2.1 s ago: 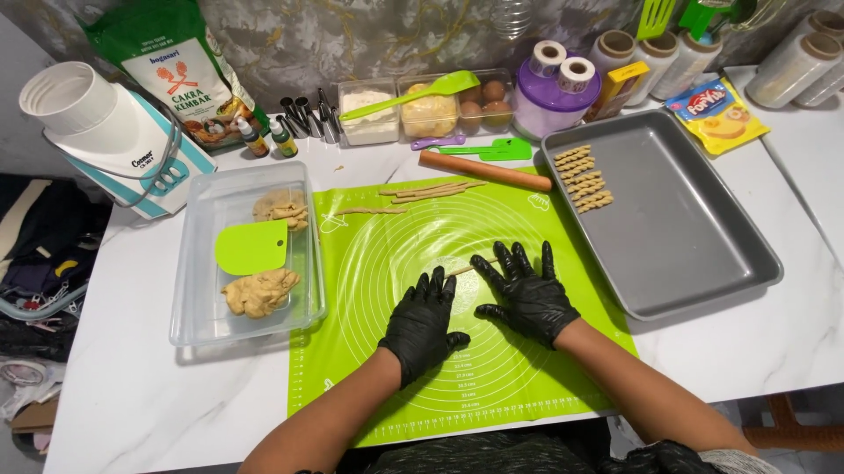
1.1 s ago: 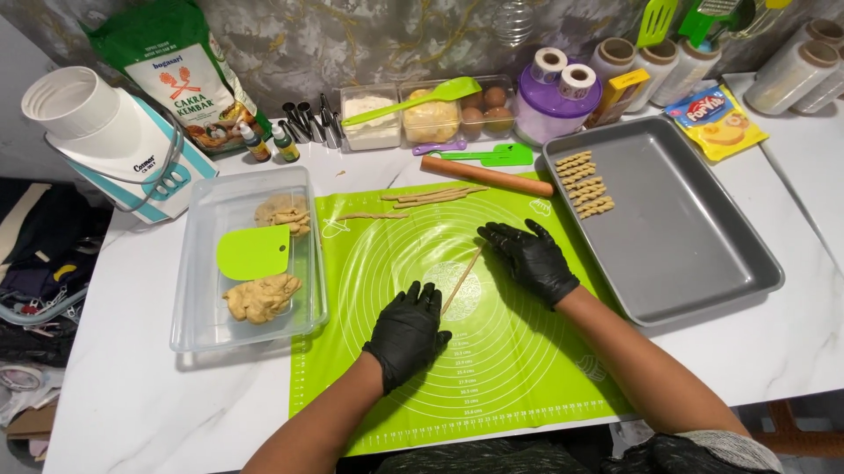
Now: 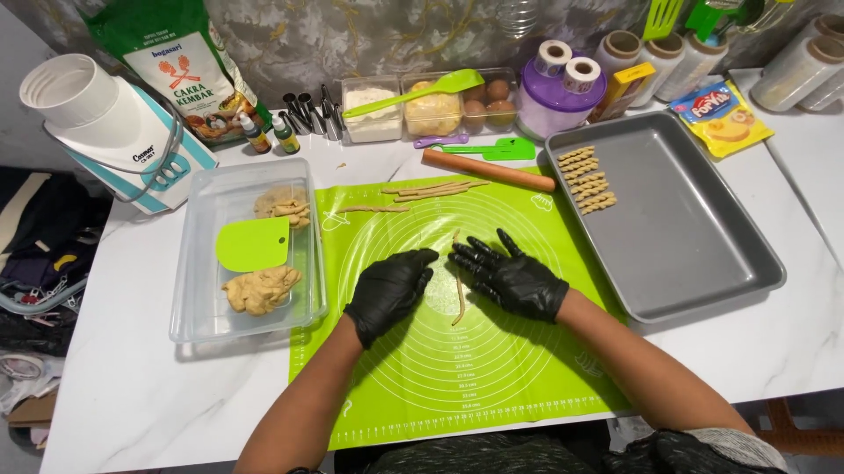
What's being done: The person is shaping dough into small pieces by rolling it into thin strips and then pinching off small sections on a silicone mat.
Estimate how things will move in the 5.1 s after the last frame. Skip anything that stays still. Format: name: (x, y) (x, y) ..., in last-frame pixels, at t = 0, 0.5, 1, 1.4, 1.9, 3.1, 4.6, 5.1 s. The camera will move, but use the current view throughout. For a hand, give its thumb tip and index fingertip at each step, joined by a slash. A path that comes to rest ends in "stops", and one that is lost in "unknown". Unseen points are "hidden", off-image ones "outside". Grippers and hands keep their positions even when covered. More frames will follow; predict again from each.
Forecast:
thin dough strip: (459, 280) (463, 277) (471, 278) (473, 273) (472, 274) (468, 268) (462, 259) (459, 260)
left hand: (432, 275)/(439, 255) (449, 268)/(473, 237) (459, 258)/(454, 253) (454, 258)/(448, 257) (461, 254)/(446, 254) (470, 281)/(470, 240) (455, 268)/(449, 246) (452, 262)/(450, 250)
right hand: (471, 292)/(450, 260) (469, 352)/(445, 321) (507, 332)/(480, 321) (504, 321)/(478, 322) (504, 326)/(477, 324) (462, 273)/(467, 259) (467, 264)/(470, 246) (468, 264)/(467, 250)

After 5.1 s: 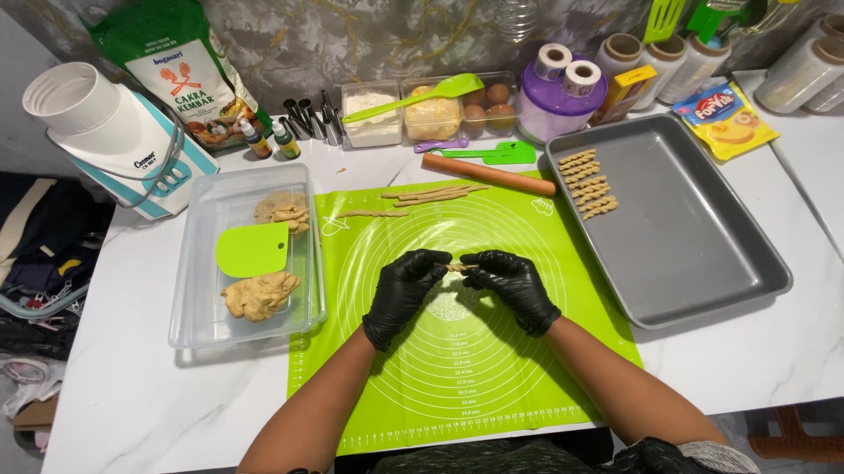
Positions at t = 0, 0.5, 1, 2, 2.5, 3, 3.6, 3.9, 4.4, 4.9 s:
thin dough strip: (456, 266) (454, 265) (456, 266) (454, 271) (471, 278) (596, 221) (607, 219) stops
left hand: (449, 269)/(447, 256) (443, 262)/(447, 255) (447, 271)/(446, 259) (446, 271)/(444, 258) (464, 286)/(459, 269) (472, 301)/(468, 271) (469, 299)/(468, 272) (470, 300)/(469, 274) (468, 300)/(467, 272) (462, 298)/(460, 270)
right hand: (466, 270)/(465, 257) (469, 269)/(468, 252) (469, 271)/(469, 253) (468, 272)/(466, 254) (481, 277)/(473, 257) (606, 222)/(605, 201) (614, 221)/(614, 204) (615, 213)/(618, 199) (540, 199)/(540, 184) (472, 199)/(480, 194)

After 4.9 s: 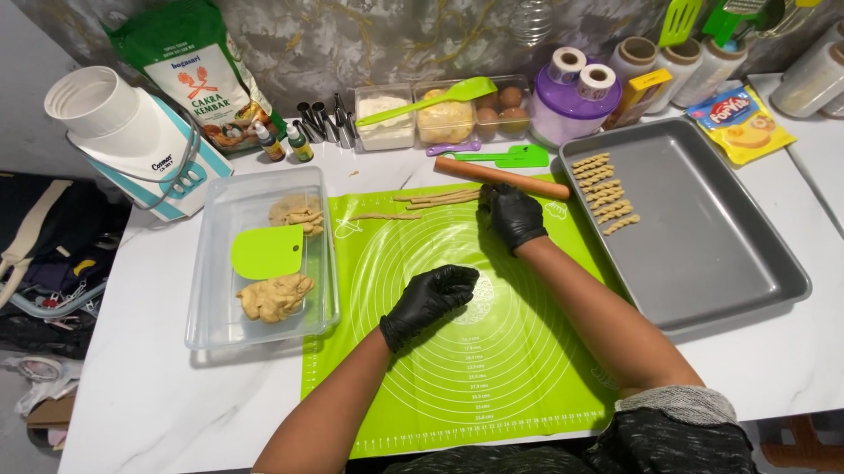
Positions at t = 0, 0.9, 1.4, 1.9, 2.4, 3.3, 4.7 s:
thin dough strip: (442, 203) (438, 201) (474, 270) (476, 293) (479, 293) (479, 290) hidden
left hand: (477, 302)/(475, 274) (441, 254)/(443, 240) (442, 269)/(450, 253) (444, 304)/(443, 292) (493, 360)/(483, 299) (500, 363)/(483, 287) (496, 326)/(474, 259)
right hand: (485, 202)/(493, 197) (455, 211)/(453, 190) (495, 277)/(491, 255) (513, 294)/(507, 285) (485, 346)/(481, 302) (486, 339)/(482, 288) (475, 305)/(473, 258)

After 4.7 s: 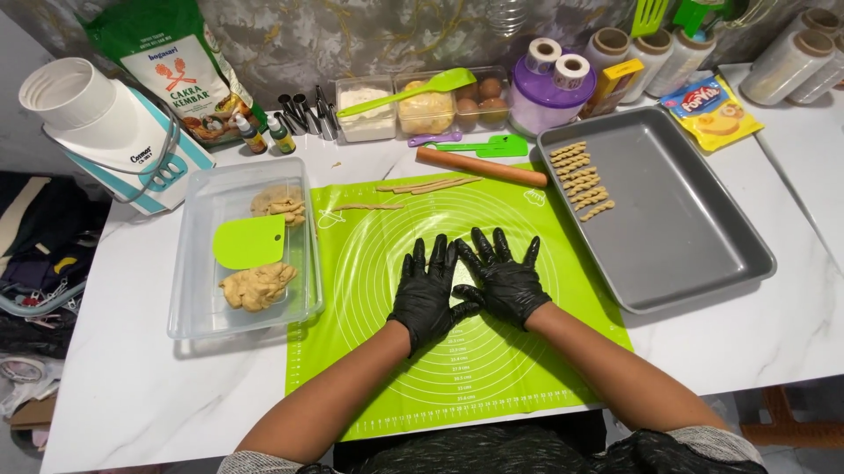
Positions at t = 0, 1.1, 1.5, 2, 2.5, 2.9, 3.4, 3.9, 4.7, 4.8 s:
thin dough strip: hidden (461, 273) (456, 270) (456, 273) (452, 288) (452, 281) (453, 275) stops
left hand: (479, 309)/(456, 245) (422, 306)/(426, 281) (429, 309)/(431, 301) (454, 373)/(452, 317) (471, 373)/(475, 327) (423, 266)/(430, 244) (434, 269)/(457, 242) (440, 244)/(435, 248) (450, 283)/(456, 257) (449, 283)/(450, 272)
right hand: (457, 290)/(455, 244) (499, 272)/(490, 250) (483, 238)/(481, 233) (477, 255)/(462, 229) (445, 261)/(423, 237) (467, 302)/(445, 275) (475, 356)/(449, 324) (501, 323)/(465, 323) (456, 280)/(461, 265) (454, 278)/(462, 260)

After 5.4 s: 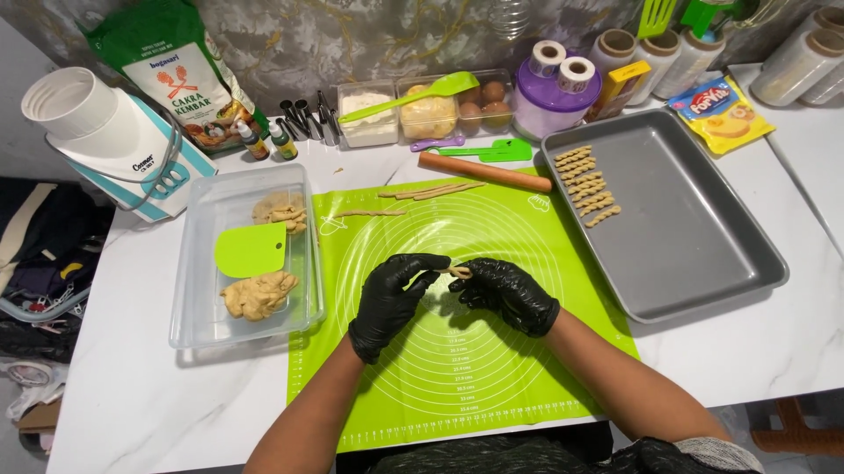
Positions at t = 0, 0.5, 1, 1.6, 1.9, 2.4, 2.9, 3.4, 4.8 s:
thin dough strip: (458, 271) (452, 272) (451, 273) (454, 271) (453, 271) (451, 272) (457, 273) (452, 276) (603, 226)
left hand: (439, 274)/(445, 261) (443, 276)/(443, 264) (448, 277)/(451, 264) (446, 276)/(448, 264) (443, 277)/(446, 265) (444, 279)/(443, 266) (446, 282)/(444, 270) (442, 279)/(446, 270) (468, 305)/(461, 287)
right hand: (464, 267)/(454, 270) (467, 271)/(465, 259) (465, 274)/(465, 254) (465, 272)/(465, 258) (465, 271)/(463, 257) (466, 273)/(464, 258) (464, 276)/(465, 257) (465, 279)/(463, 265) (617, 225)/(613, 210)

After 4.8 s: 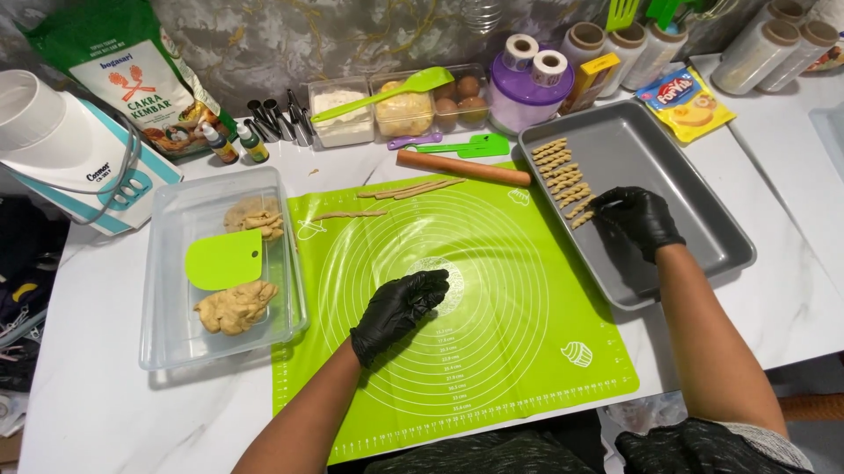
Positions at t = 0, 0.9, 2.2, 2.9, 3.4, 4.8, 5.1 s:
thin dough strip: (427, 190) (427, 190) (439, 283) (447, 290) hidden (454, 274) hidden
left hand: (456, 304)/(449, 286) (434, 295)/(440, 279) (417, 290)/(411, 289) (474, 353)/(460, 295) (460, 309)/(446, 254) (474, 342)/(453, 273) (459, 314)/(445, 259)
right hand: (596, 215)/(591, 201) (466, 201)/(473, 191) (468, 278)/(468, 270) (460, 339)/(456, 296) (452, 295)/(445, 256) (457, 321)/(453, 274) (452, 301)/(446, 256)

